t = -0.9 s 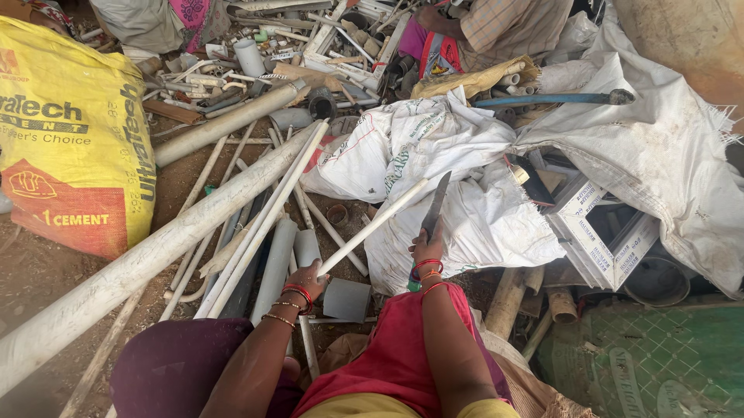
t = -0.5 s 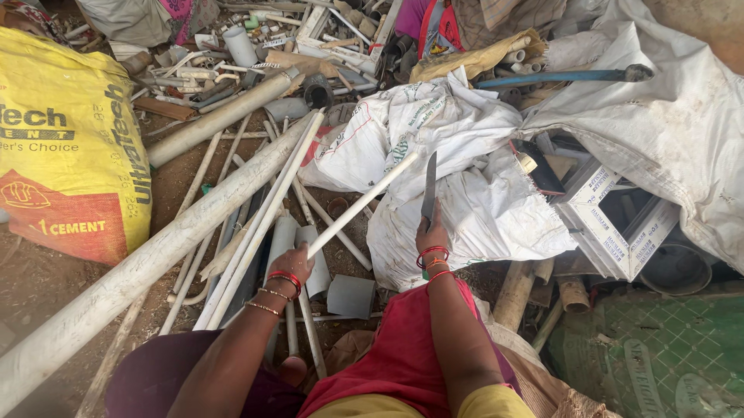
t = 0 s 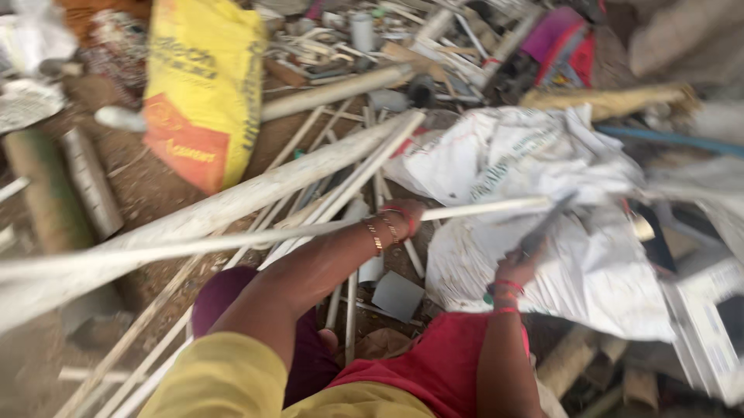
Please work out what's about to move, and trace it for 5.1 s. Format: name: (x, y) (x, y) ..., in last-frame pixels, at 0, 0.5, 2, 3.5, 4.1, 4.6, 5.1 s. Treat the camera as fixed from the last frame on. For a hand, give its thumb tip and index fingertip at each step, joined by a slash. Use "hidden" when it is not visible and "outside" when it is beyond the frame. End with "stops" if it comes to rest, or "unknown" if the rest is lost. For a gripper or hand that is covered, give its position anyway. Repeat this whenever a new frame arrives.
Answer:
long thin white PVC pipe: (273, 236) (198, 217) (293, 239) (293, 238) (297, 238) (299, 239) (290, 242)
knife with dark blade: (538, 235) (498, 205) (428, 227) (489, 227) (485, 235) (473, 231) (494, 223)
left hand: (414, 219)/(416, 213) (342, 215)/(337, 212) (349, 235)/(358, 227) (357, 245)/(360, 230) (355, 242)/(355, 235) (356, 246)/(353, 240) (365, 240)/(340, 247)
right hand: (515, 252)/(545, 237) (490, 217)/(512, 202) (446, 257)/(451, 228) (471, 249)/(490, 226) (471, 257)/(485, 231) (474, 258)/(491, 234) (481, 254)/(503, 230)

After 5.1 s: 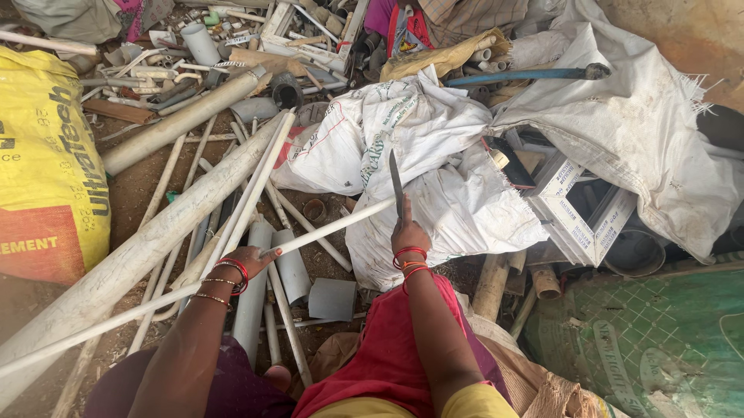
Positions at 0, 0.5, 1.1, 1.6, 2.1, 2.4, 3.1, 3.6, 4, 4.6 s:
knife with dark blade: (398, 192) (377, 202) (382, 203) (415, 205) (390, 194) (388, 199) (393, 200) (404, 196) (389, 195) (377, 203)
left hand: (282, 252)/(258, 269) (281, 253)/(255, 272) (280, 252)/(253, 279) (280, 245)/(257, 271) (281, 246)/(263, 268) (283, 252)/(267, 266) (284, 266)/(268, 265) (282, 265)/(269, 265) (287, 253)/(271, 254) (281, 240)/(266, 256)
right hand: (396, 224)/(407, 196) (390, 228)/(396, 200) (393, 228)/(401, 201) (406, 225)/(424, 205) (398, 222)/(405, 196) (397, 225)/(403, 199) (398, 227)/(404, 200) (398, 225)/(405, 200) (400, 219)/(404, 192) (386, 229)/(393, 206)

